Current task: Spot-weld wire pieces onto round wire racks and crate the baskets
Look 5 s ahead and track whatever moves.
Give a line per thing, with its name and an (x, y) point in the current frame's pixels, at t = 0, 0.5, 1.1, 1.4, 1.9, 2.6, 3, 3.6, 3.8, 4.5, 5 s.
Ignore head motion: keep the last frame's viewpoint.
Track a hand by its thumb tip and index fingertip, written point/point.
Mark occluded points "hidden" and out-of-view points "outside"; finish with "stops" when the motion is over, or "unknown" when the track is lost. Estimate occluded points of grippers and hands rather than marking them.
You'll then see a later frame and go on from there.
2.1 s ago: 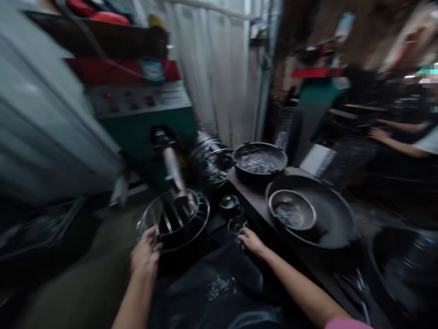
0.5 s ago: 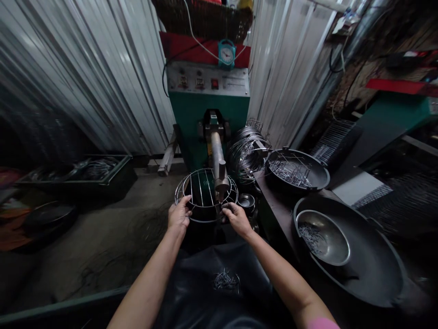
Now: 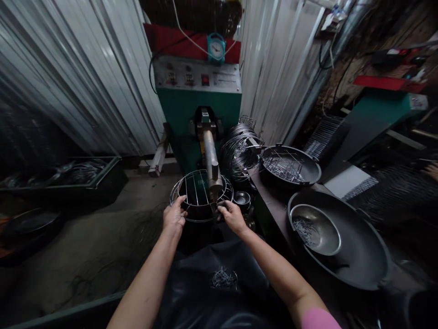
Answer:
round wire rack basket: (201, 195) (201, 199) (198, 199) (202, 200) (203, 198) (201, 195) (201, 196) (201, 198) (203, 199) (203, 204) (203, 197)
left hand: (186, 195)/(178, 202) (180, 196)/(177, 202) (180, 200)/(172, 202) (185, 203)/(175, 209) (188, 204)/(178, 206) (186, 200)/(178, 203) (185, 198)/(177, 205) (182, 197)/(177, 205) (181, 197)/(177, 201) (186, 208)/(174, 213) (188, 203)/(180, 204)
right hand: (218, 207)/(218, 208) (245, 220)/(241, 219) (253, 238)/(252, 234) (238, 219)/(235, 217) (222, 214)/(219, 213) (219, 210)/(219, 209) (217, 207)/(217, 208) (251, 244)/(246, 239) (251, 245)/(246, 239) (245, 232)/(248, 231) (219, 215)/(218, 215)

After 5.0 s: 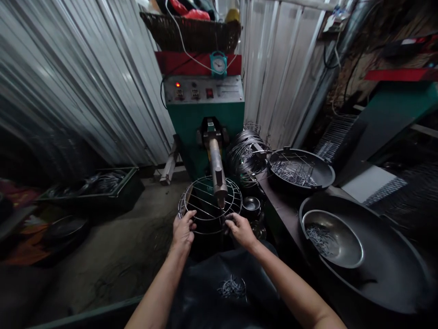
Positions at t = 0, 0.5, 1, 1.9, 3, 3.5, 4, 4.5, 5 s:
left hand: (196, 212)/(189, 213) (196, 209)/(189, 211) (197, 205)/(190, 209) (190, 196)/(187, 200) (194, 208)/(188, 211) (195, 206)/(186, 211) (195, 203)/(186, 209) (195, 203)/(188, 210) (182, 220)/(184, 224)
right hand: (226, 223)/(225, 223) (227, 218)/(226, 218) (225, 213)/(225, 215) (260, 246)/(256, 245) (222, 230)/(214, 229) (226, 221)/(222, 221) (225, 215)/(222, 218) (226, 218)/(222, 214) (246, 275)/(244, 275)

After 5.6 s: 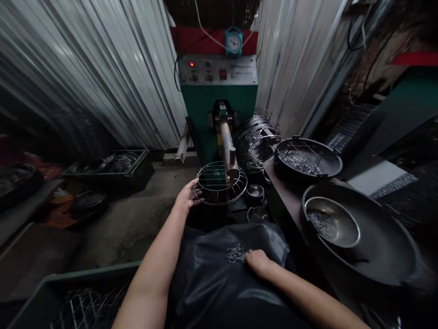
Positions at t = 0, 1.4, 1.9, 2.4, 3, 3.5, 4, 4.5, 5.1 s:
round wire rack basket: (221, 183) (213, 187) (214, 186) (214, 186) (214, 185) (215, 183) stops
left hand: (197, 179)/(199, 183) (194, 188)/(191, 193) (195, 188)/(192, 193) unknown
right hand: (252, 258)/(247, 258) (257, 255)/(260, 259) (258, 249)/(256, 251) (260, 224)/(257, 223) (233, 196)/(230, 196) (233, 197)/(231, 197) (234, 198)/(231, 198) (235, 194)/(233, 194) (235, 192)/(233, 193)

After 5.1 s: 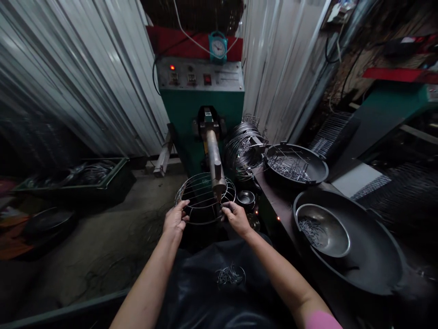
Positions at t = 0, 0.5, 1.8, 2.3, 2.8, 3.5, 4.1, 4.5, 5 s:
left hand: (190, 200)/(181, 206) (182, 204)/(182, 210) (175, 244)/(179, 240) (175, 245)/(179, 240) unknown
right hand: (223, 208)/(221, 208) (237, 221)/(234, 217) (250, 274)/(251, 274) (238, 274)/(243, 276) (262, 258)/(255, 253) (218, 217)/(216, 216) (220, 214)/(218, 213) (221, 211)/(219, 210) (222, 206)/(220, 206)

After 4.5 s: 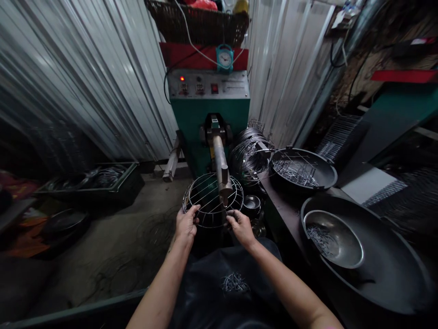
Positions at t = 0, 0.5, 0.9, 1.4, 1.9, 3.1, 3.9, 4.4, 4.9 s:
round wire rack basket: (213, 200) (214, 201) (214, 202) (214, 201) (212, 201) (215, 200) (215, 201) (216, 201) (223, 203)
left hand: (200, 205)/(192, 207) (201, 203)/(195, 208) (201, 204)/(195, 211) (200, 204)/(194, 210) (201, 207)/(194, 212) (204, 205)/(197, 210) (204, 204)/(198, 209) (215, 194)/(209, 184) (223, 203)/(221, 194)
right hand: (227, 216)/(225, 216) (228, 211)/(226, 211) (252, 229)/(249, 225) (245, 222)/(242, 221) (225, 220)/(223, 220) (228, 215)/(227, 216) (228, 214)/(226, 215) (261, 251)/(255, 245) (262, 248)/(256, 245)

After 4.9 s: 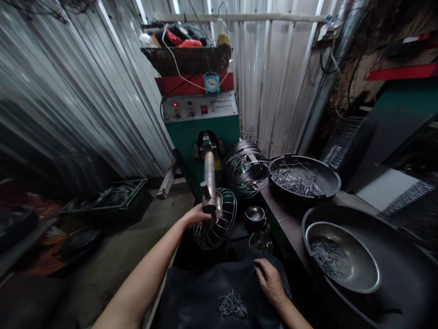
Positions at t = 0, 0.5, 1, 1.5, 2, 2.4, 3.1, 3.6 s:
round wire rack basket: (215, 218) (210, 228) (216, 236) (213, 233) (217, 238) (215, 242) (218, 241) (212, 238)
left hand: (214, 219)/(212, 209) (206, 228)/(204, 222) (215, 240)/(212, 232) (214, 239)/(210, 232) (216, 243)/(213, 236) (213, 239)/(212, 237) (214, 239)/(214, 240) (211, 247)/(207, 246)
right hand: (258, 268)/(252, 264) (236, 225)/(234, 222) (224, 239)/(224, 240) (224, 237)/(223, 238) (225, 242)/(226, 241) (223, 242)/(223, 242) (233, 247)/(234, 245) outside

